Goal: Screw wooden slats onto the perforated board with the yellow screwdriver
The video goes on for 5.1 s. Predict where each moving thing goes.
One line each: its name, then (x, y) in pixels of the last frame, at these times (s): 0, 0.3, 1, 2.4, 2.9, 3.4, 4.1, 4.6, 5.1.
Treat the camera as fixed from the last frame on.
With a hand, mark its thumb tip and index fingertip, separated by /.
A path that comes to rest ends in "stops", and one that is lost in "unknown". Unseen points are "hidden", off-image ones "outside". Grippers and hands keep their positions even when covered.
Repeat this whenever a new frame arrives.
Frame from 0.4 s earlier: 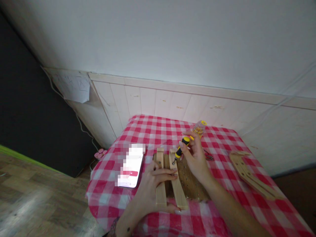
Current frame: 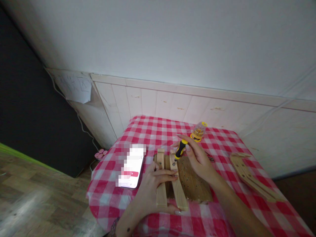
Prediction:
right hand: (185, 145)/(175, 139) (181, 145)/(185, 143) (183, 149)/(174, 137) (179, 147)/(184, 145) (181, 147)/(184, 144) (187, 146)/(178, 137) (182, 147)/(179, 141) (182, 148)/(188, 144) (187, 147)/(177, 137)

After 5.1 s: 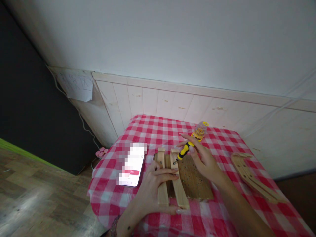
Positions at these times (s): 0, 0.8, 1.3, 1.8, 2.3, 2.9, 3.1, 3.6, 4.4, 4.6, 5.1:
right hand: (188, 147)/(178, 137) (184, 149)/(177, 139) (182, 148)/(182, 142) (184, 148)/(179, 144) (187, 149)/(179, 148) (187, 148)/(180, 149) (191, 146)/(186, 152) (188, 148)/(183, 148) (191, 146)/(182, 150) (189, 148)/(185, 148) (193, 143)/(175, 141)

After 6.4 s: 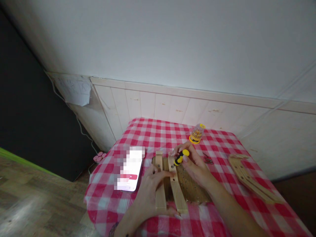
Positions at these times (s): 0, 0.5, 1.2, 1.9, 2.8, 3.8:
left hand: (182, 221)/(174, 175) (184, 221)/(173, 185) stops
right hand: (183, 156)/(179, 153) (183, 156)/(181, 153) (184, 154)/(177, 154) (182, 154)/(176, 154) (184, 153)/(183, 150) (187, 150)/(173, 155)

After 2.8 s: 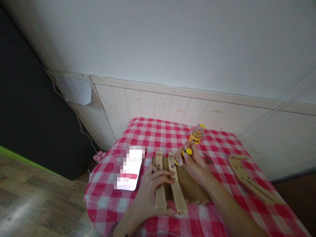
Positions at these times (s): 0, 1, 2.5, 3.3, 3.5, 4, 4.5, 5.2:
yellow and black screwdriver: (184, 155) (182, 157) (182, 158) (182, 161) (181, 164) (180, 159) (181, 158) (183, 158)
right hand: (184, 153)/(183, 150) (188, 150)/(173, 155) (188, 152)/(178, 158) (187, 156)/(176, 163) (184, 166)/(181, 163) (186, 153)/(172, 159) (189, 156)/(174, 154) (184, 156)/(180, 152)

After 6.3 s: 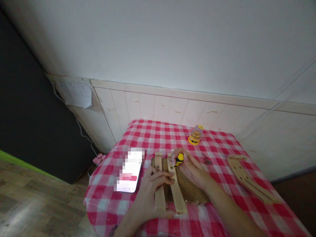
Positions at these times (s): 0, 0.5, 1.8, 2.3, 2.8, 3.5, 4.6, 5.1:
yellow and black screwdriver: (179, 160) (182, 163) (179, 159) (177, 160) (178, 160) (186, 154) (197, 167) (198, 167)
left hand: (182, 221)/(174, 186) (182, 222)/(174, 186) (179, 208)/(169, 172) (174, 207)/(159, 167) (177, 213)/(167, 176) (171, 218)/(161, 169) (167, 204)/(156, 169) (182, 218)/(177, 197)
right hand: (184, 154)/(174, 159) (179, 166)/(181, 161) (173, 152)/(173, 150) (182, 153)/(173, 158) (174, 158)/(175, 157) (186, 141)/(189, 150) (202, 144)/(198, 155) (203, 145)/(198, 157)

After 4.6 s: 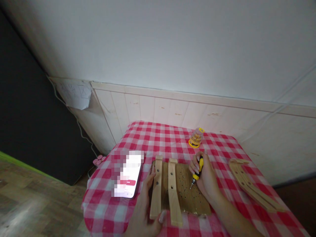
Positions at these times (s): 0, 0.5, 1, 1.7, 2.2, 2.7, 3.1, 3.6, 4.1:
yellow and black screwdriver: (197, 172) (198, 173) (198, 173) (198, 172) (195, 168) (225, 159) (215, 167) (213, 165) (211, 163)
left hand: (165, 211)/(154, 174) (181, 227)/(175, 204) (180, 226)/(171, 192) (172, 226)/(161, 177) (177, 227)/(169, 194) (177, 224)/(170, 197) (177, 224)/(171, 198) (178, 222)/(171, 198) (177, 221)/(170, 195)
right hand: (201, 149)/(197, 159) (203, 149)/(197, 161) (200, 150)/(197, 161) (203, 150)/(198, 161) (186, 163)/(186, 167) (207, 156)/(207, 156) (212, 168)/(207, 164) (211, 165)/(206, 164) (202, 161)/(198, 161)

